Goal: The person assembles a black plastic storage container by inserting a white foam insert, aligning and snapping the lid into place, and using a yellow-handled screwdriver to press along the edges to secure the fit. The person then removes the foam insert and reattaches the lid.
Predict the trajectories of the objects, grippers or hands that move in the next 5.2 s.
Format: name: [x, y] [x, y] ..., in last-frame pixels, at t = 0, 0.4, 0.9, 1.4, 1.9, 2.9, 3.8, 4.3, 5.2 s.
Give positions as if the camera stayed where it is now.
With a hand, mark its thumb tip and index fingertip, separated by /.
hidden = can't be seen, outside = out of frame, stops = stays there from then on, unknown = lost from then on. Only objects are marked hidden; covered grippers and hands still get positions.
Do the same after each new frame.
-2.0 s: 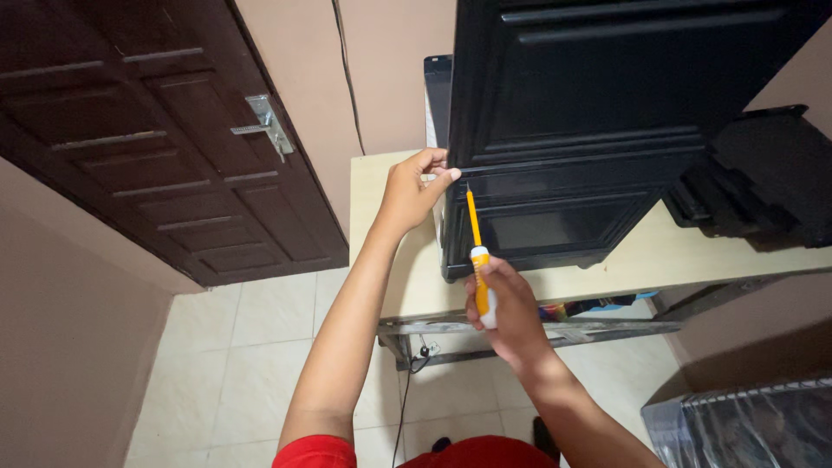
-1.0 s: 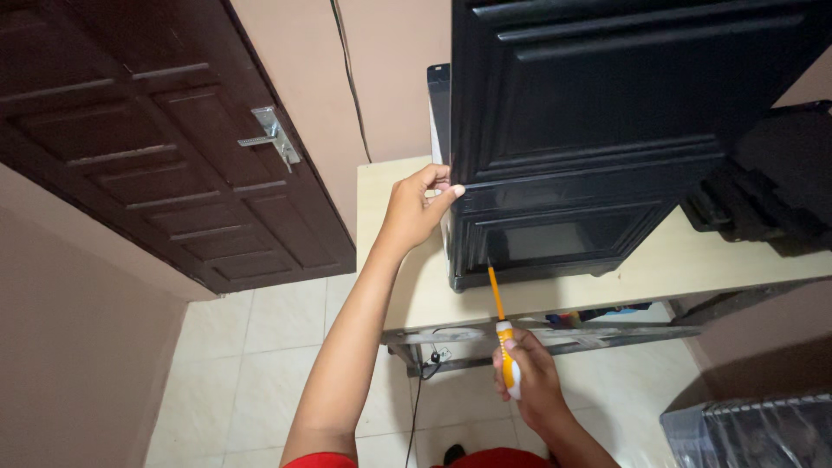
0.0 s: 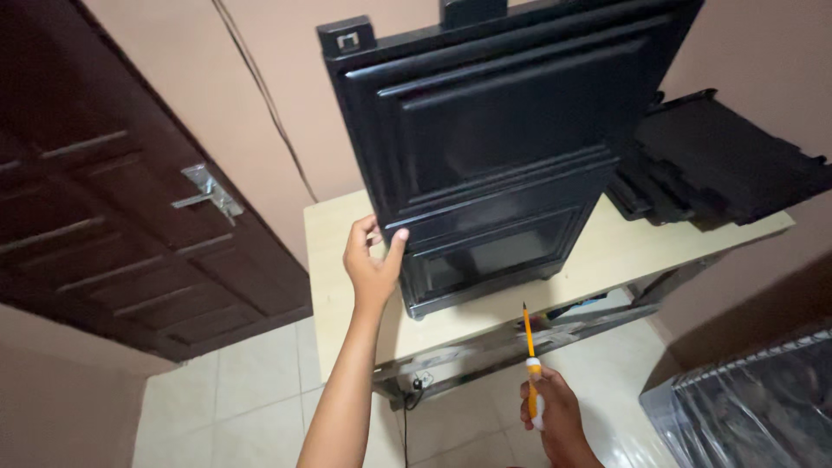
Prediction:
black plastic storage container: [487, 189] [490, 188] [485, 190] [476, 189] [483, 189] [474, 189] [493, 174] [473, 174] [481, 170]
yellow-handled screwdriver: [533, 367] [566, 358] [624, 275] [628, 229] [628, 219] [637, 224] stops
left hand: [404, 231]/[384, 220] [406, 230]/[384, 220] [407, 234]/[375, 222] [454, 239]/[395, 247] [491, 202]/[420, 243] [514, 196]/[437, 229] [382, 171]/[379, 171] [348, 152]/[378, 154] [474, 211]/[409, 236]
right hand: [537, 376]/[528, 370] [566, 369]/[558, 363] [618, 294]/[616, 284] [615, 248]/[612, 232] [609, 240]/[615, 220] [535, 135]/[524, 144] [496, 203]/[542, 213] [460, 215]/[506, 223] [544, 116]/[535, 127]

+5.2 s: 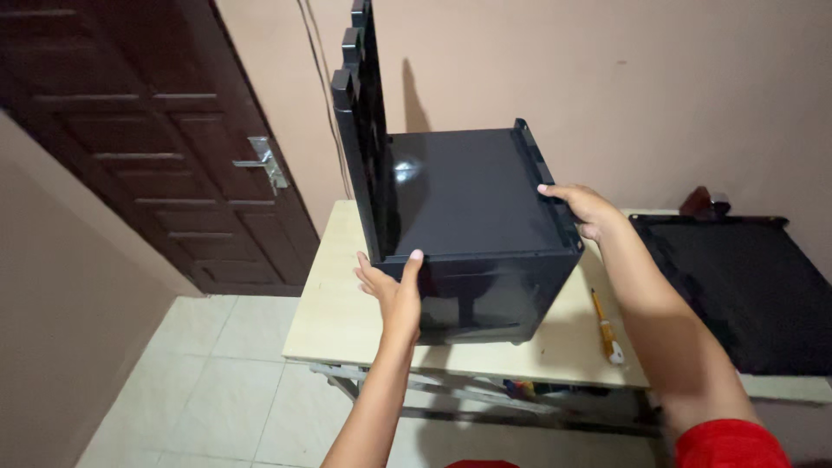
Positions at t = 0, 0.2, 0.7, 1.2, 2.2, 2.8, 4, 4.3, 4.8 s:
black plastic storage container: [455, 221] [453, 223] [456, 221] [456, 222] [475, 223] [464, 220] [455, 213] [457, 209] [451, 220]
left hand: [417, 255]/[359, 256] [423, 243]/[352, 267] [406, 238]/[340, 244] [383, 214]/[350, 200] [419, 240]/[366, 214] [437, 288]/[389, 249] [359, 240]/[359, 190] [362, 245]/[358, 195] [334, 246]/[353, 237]
right hand: [543, 191]/[538, 200] [537, 203]/[529, 198] [542, 221]/[538, 211] [519, 255]/[523, 240] [581, 238]/[599, 226] [603, 200]/[588, 199] [573, 246]/[568, 245] [576, 243]/[572, 242] [605, 284]/[594, 272]

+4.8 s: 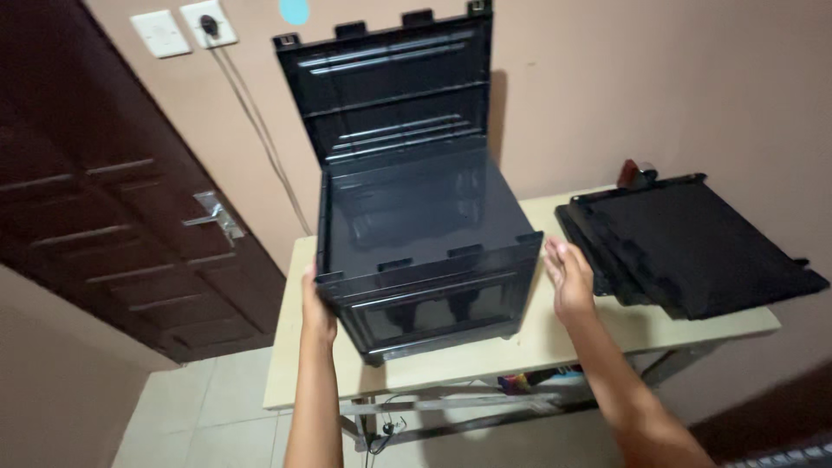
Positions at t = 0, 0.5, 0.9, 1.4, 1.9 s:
black plastic tabbed panel: [702, 247] [711, 243] [712, 239] [743, 228] [659, 238]
left hand: [309, 268]/[326, 257] [378, 369]/[358, 374] [409, 382]/[385, 390] [416, 403]/[402, 398] [417, 368]/[415, 345]
right hand: [565, 249]/[553, 240] [722, 308]/[737, 322] [716, 297]/[713, 303] [723, 309]/[734, 286] [729, 358]/[739, 309]

